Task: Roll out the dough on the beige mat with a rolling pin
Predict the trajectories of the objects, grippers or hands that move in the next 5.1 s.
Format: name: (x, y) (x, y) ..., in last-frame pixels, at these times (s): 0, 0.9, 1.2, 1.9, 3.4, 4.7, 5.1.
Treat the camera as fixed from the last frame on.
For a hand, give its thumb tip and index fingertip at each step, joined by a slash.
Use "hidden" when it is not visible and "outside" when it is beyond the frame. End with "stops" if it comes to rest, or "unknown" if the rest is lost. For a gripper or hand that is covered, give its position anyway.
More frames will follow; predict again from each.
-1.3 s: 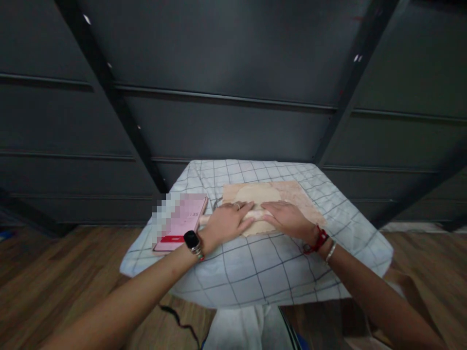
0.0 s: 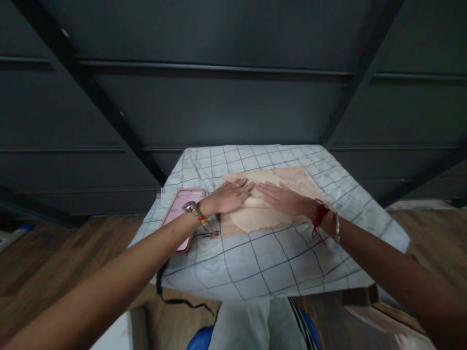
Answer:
wooden rolling pin: (252, 202) (252, 199) (251, 201) (249, 207) (240, 218) (245, 216) (240, 224)
left hand: (249, 190)/(254, 181) (246, 192)/(251, 179) (245, 193)/(246, 180) (239, 193)/(242, 179) (237, 198)/(244, 183) (235, 204)/(244, 189) (237, 205)/(244, 191)
right hand: (263, 197)/(253, 189) (263, 195)/(253, 185) (264, 198)/(255, 185) (263, 201)/(257, 187) (261, 214)/(252, 197) (260, 220)/(254, 205) (258, 225)/(254, 215)

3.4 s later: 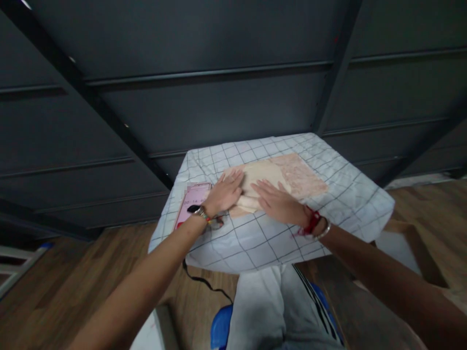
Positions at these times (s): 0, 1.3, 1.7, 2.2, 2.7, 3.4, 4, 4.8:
left hand: (240, 185)/(245, 173) (239, 190)/(245, 177) (240, 190)/(246, 178) (244, 186)/(247, 177) (243, 184)/(243, 177) (243, 188)/(243, 176) (243, 196)/(241, 180) (238, 179)/(240, 176)
right hand: (262, 194)/(253, 182) (262, 199)/(256, 188) (261, 203)/(257, 197) (265, 193)/(262, 192) (267, 186)/(263, 183) (265, 190)/(258, 181) (264, 198)/(259, 188) (258, 210)/(251, 205)

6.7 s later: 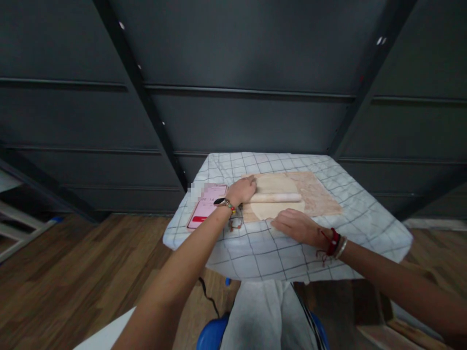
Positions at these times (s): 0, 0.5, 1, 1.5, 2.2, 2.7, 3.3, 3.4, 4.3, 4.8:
wooden rolling pin: (269, 197) (268, 198) (268, 198) (268, 197) (269, 198) (268, 198) (267, 200) (267, 199) (275, 192) (272, 183)
left hand: (254, 183)/(255, 183) (253, 183)/(255, 182) (253, 182)/(254, 182) (253, 182)/(254, 181) (253, 182)/(254, 181) (253, 182)/(254, 182) (253, 186)/(255, 182) (253, 184)/(255, 181) (266, 179)/(265, 179) (259, 166)/(258, 170)
right hand: (276, 228)/(274, 229) (280, 224)/(280, 227) (278, 221)/(279, 225) (279, 221)/(279, 226) (284, 223)/(285, 227) (292, 218)/(293, 222) (280, 178)/(280, 184) (282, 178)/(280, 182) (296, 183)/(288, 179) (281, 172)/(280, 174)

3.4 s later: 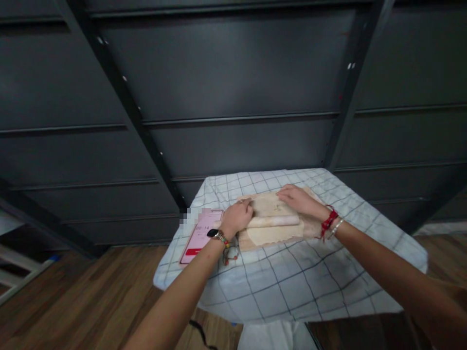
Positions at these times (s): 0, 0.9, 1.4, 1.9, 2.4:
wooden rolling pin: (266, 222) (273, 214) (269, 203) (268, 203) (269, 212)
left hand: (249, 207)/(252, 203) (262, 201)/(261, 200) (255, 187)/(255, 191) (257, 192)/(258, 188) (258, 194)/(260, 190)
right hand: (278, 198)/(277, 202) (293, 202)/(285, 198) (277, 191)/(277, 193) (278, 194)/(272, 191) unknown

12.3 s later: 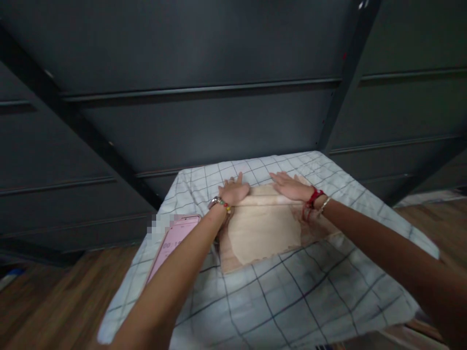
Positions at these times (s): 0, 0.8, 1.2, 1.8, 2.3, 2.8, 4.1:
wooden rolling pin: (263, 200) (260, 216) (259, 221) (265, 205) (257, 230) (258, 235) (259, 208)
left hand: (248, 198)/(244, 181) (252, 200)/(247, 186) (253, 200)/(249, 187) (258, 205)/(251, 191) (251, 216)/(251, 201) (249, 230)/(248, 212) (246, 198)/(245, 187)
right hand: (274, 202)/(264, 189) (275, 206)/(263, 198) (275, 206)/(265, 197) (273, 203)/(265, 198) (276, 227)/(265, 214) (290, 241)/(269, 228) (269, 209)/(265, 196)

